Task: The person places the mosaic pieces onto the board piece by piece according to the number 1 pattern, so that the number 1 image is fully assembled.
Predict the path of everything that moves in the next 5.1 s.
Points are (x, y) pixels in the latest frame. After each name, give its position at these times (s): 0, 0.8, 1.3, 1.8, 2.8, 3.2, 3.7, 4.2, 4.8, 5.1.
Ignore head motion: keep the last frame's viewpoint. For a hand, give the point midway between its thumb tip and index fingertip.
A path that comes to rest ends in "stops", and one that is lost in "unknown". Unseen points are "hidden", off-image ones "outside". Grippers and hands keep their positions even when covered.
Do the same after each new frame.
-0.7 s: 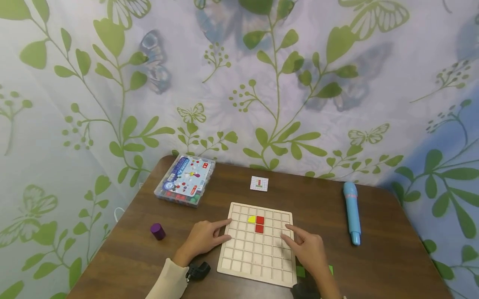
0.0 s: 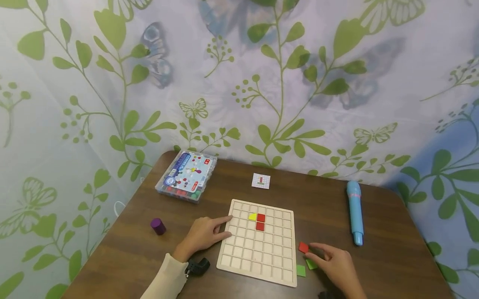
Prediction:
red square mosaic tile: (304, 248) (304, 248) (304, 248) (304, 247) (306, 242) (306, 241) (304, 239) (299, 232) (282, 222) (272, 223)
right hand: (310, 251) (310, 251) (310, 251) (310, 252) (314, 246) (314, 246) (311, 244) (307, 237) (289, 227) (279, 227)

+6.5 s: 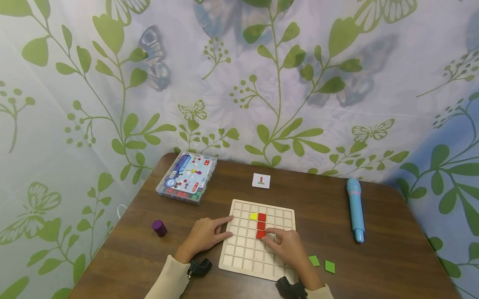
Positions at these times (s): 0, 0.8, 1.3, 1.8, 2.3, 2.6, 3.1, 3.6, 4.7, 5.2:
right hand: (266, 237) (266, 237) (266, 237) (266, 238) (275, 241) (290, 248) (311, 263) (307, 269) stops

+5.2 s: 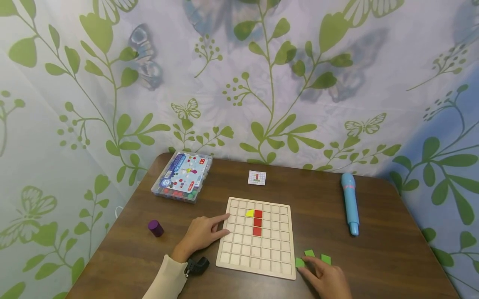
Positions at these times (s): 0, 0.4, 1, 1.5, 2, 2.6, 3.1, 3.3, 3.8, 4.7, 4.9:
green square mosaic tile: (299, 263) (300, 262) (294, 254) (280, 239) (254, 239) (250, 241) stops
right hand: (303, 266) (305, 266) (300, 258) (284, 243) (258, 243) (253, 244) stops

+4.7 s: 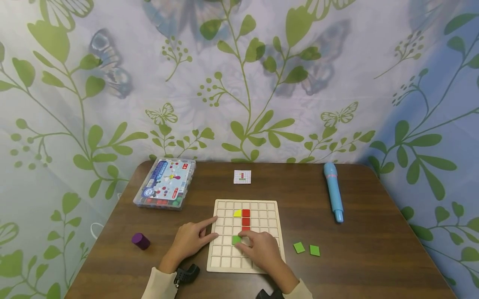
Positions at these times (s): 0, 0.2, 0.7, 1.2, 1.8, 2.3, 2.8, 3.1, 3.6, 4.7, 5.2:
green square mosaic tile: (299, 248) (299, 248) (299, 248) (299, 248) (299, 248) (299, 248) (299, 248) (298, 247) (297, 247) (299, 245) (302, 238)
right hand: (240, 241) (240, 241) (240, 242) (241, 242) (263, 240) (309, 246) (306, 248) (303, 248) (301, 248) (303, 246) (306, 239)

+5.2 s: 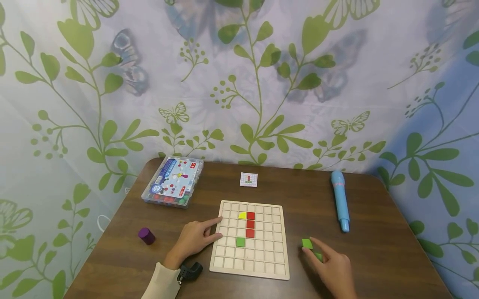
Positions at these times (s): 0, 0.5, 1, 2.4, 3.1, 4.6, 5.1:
green square mosaic tile: (307, 243) (300, 233) (278, 231) (249, 243) stops
right hand: (311, 245) (304, 236) (281, 232) (252, 244) (251, 245) (280, 243) (314, 259)

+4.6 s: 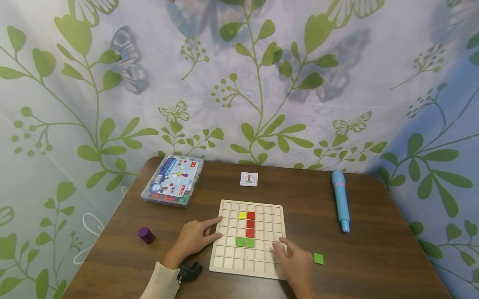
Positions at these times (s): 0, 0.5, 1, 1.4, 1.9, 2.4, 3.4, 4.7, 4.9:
green square mosaic tile: (319, 258) (319, 258) (319, 258) (319, 259) (319, 259) (316, 258) (270, 240) (259, 245) (259, 244)
right hand: (280, 243) (314, 260) (323, 262) (325, 262) (327, 264) (323, 262) (272, 242) (261, 246) (261, 247)

